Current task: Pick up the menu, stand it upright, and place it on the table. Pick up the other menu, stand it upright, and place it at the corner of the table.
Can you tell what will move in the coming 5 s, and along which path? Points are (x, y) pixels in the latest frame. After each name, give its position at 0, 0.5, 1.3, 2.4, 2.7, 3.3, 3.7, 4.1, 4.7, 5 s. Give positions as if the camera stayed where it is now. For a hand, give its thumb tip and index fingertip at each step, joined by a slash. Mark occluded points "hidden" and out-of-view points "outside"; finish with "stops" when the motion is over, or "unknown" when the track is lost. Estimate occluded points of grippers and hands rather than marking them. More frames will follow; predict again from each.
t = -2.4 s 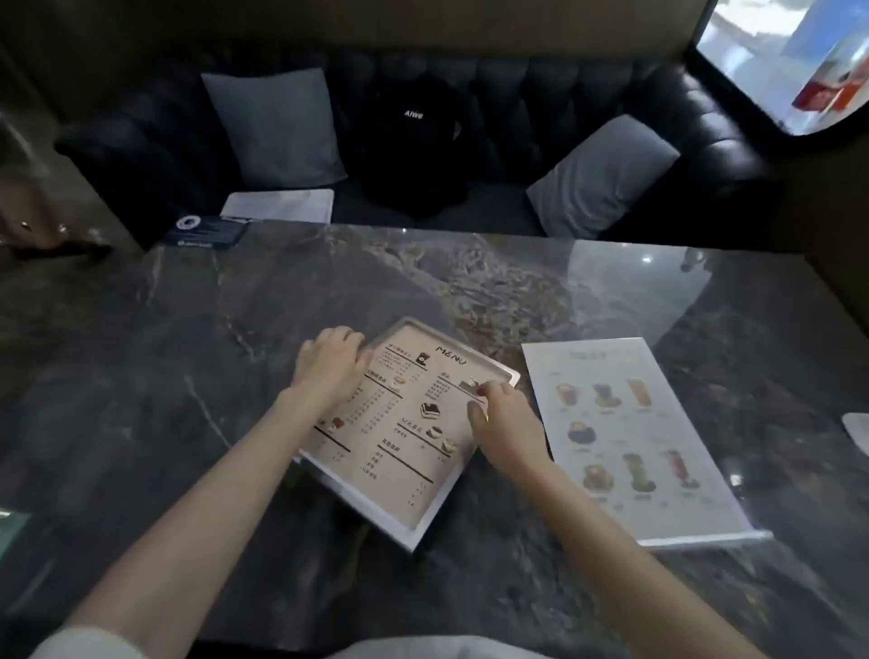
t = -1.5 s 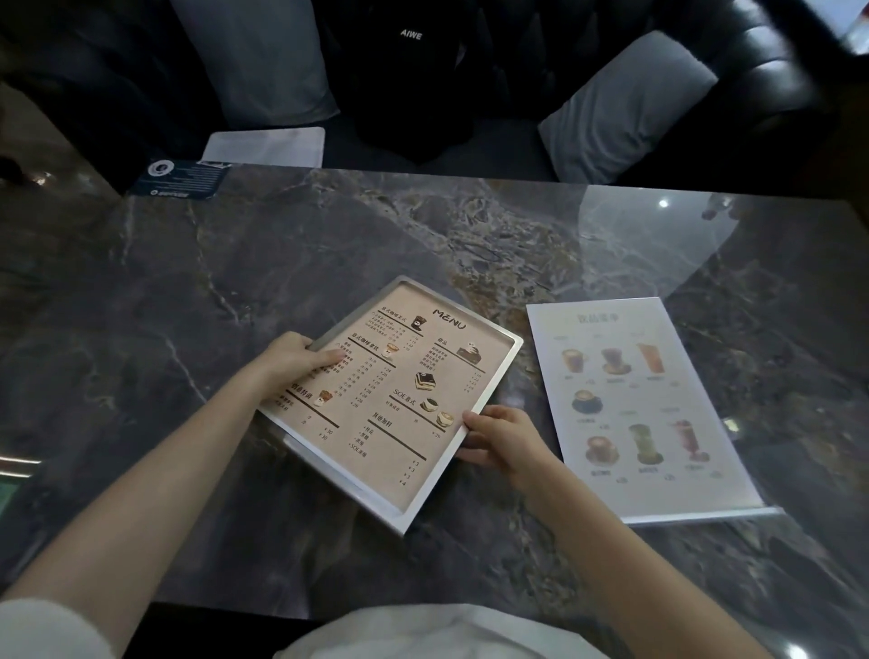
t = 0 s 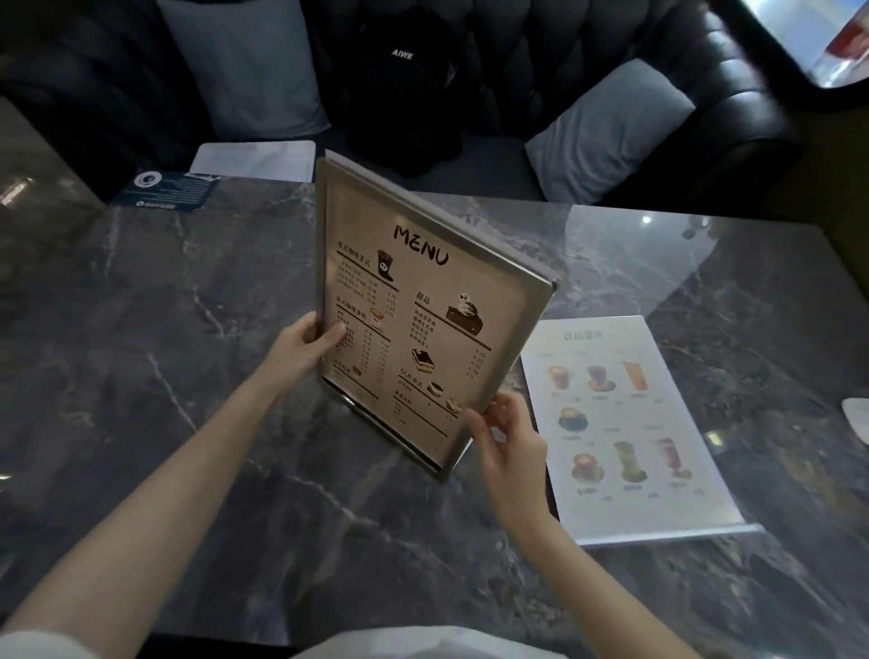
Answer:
metal-framed brown menu stand: (411, 323) (410, 330) (417, 344) stops
white acrylic drinks menu stand: (618, 421) (618, 421) (618, 421) (590, 419) (582, 416) (608, 344) (667, 338) (805, 356) outside outside
left hand: (345, 324)/(350, 314) (345, 330)/(348, 320) (371, 326)/(362, 339) (593, 459)/(552, 436) (597, 457)/(538, 431) (649, 394)/(598, 349) (760, 311)/(794, 315) outside outside outside
right hand: (465, 413)/(474, 399) (463, 417)/(474, 400) (570, 392)/(563, 392) (692, 487)/(696, 450) (697, 492)/(708, 448) (750, 438)/(747, 409) (847, 452)/(820, 441) outside outside outside

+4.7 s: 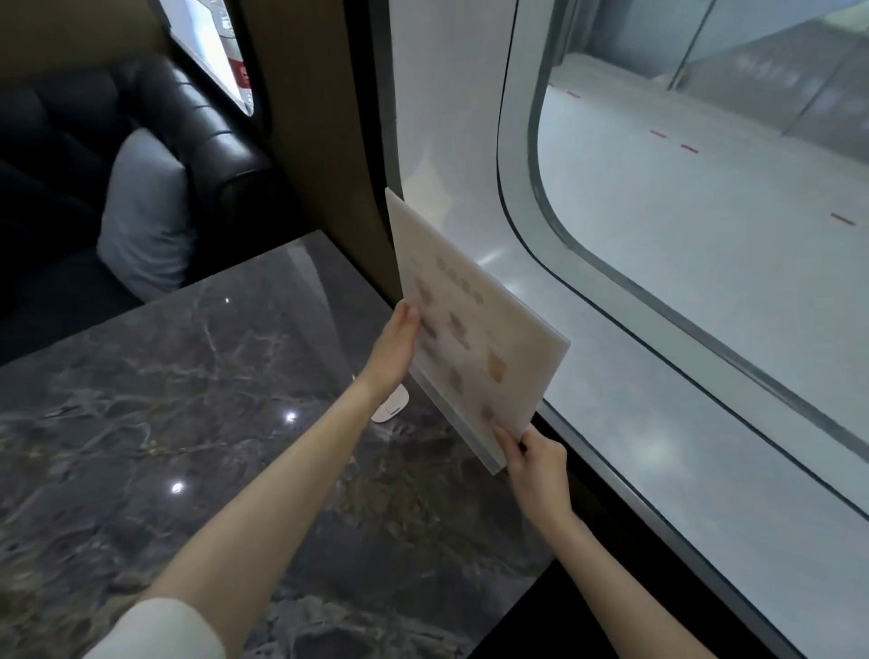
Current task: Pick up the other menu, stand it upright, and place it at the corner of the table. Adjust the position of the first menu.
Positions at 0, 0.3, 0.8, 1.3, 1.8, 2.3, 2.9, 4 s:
white acrylic drinks menu stand: (464, 340) (467, 341) (472, 326) (514, 311) stops
left hand: (426, 299)/(434, 298) (422, 302)/(417, 298) (400, 397)/(398, 400) (265, 514)/(262, 527) outside outside outside outside
right hand: (499, 427)/(495, 436) (495, 427)/(493, 421) (495, 453)/(502, 452) (374, 518)/(391, 529) outside/(20, 604) outside outside outside

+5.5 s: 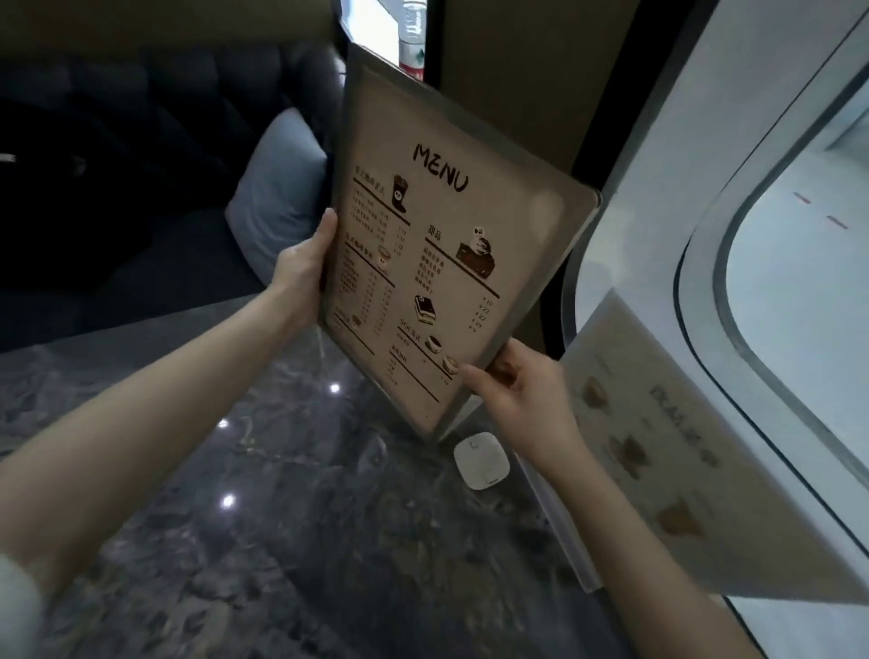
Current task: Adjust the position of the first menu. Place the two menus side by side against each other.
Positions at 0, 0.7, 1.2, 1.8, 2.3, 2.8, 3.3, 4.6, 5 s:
metal-framed brown menu stand: (428, 258) (479, 288) (477, 295) (475, 303) (475, 318) (479, 309) (484, 303) (524, 294) (531, 300)
left hand: (336, 215)/(363, 238) (426, 246)/(442, 266) (425, 253)/(440, 272) (436, 359)/(423, 328) (465, 369)/(458, 365) (447, 382)/(441, 372) (442, 369)/(454, 375) (488, 354)/(467, 360) (495, 399)/(503, 404)
right hand: (461, 363)/(457, 338) (481, 382)/(484, 365) (482, 385)/(485, 366) (488, 391)/(497, 381) (519, 299)/(511, 263) (547, 259)/(546, 237) (534, 256)/(530, 265) (582, 250)/(589, 258) (602, 270)/(593, 289)

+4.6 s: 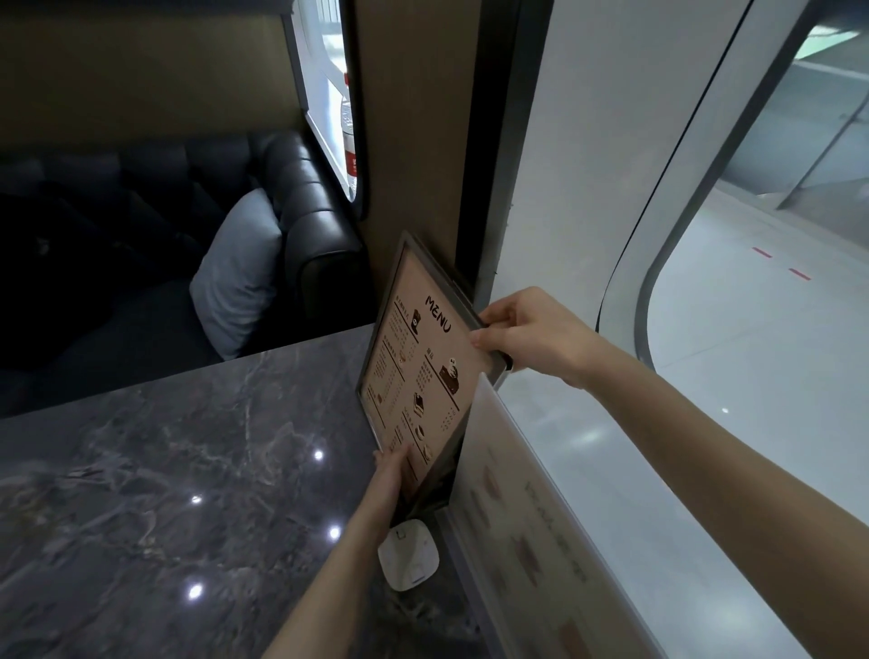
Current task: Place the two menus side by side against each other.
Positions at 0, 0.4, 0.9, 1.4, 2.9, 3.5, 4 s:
metal-framed brown menu stand: (424, 374) (419, 383) (424, 407) stops
white acrylic drinks menu stand: (530, 550) (530, 550) (538, 569) (549, 559) (543, 555) (538, 554) (542, 561)
left hand: (412, 432)/(400, 436) (412, 485)/(425, 489) (487, 606)/(464, 540) (484, 610)/(463, 545) (458, 619)/(436, 558) (461, 617)/(437, 556) (450, 595)/(443, 565)
right hand: (465, 332)/(467, 341) (477, 353)/(481, 370) (490, 443)/(497, 423) (541, 444)/(527, 454) (561, 419)/(551, 436) (551, 417)/(537, 429) (545, 403)/(541, 372)

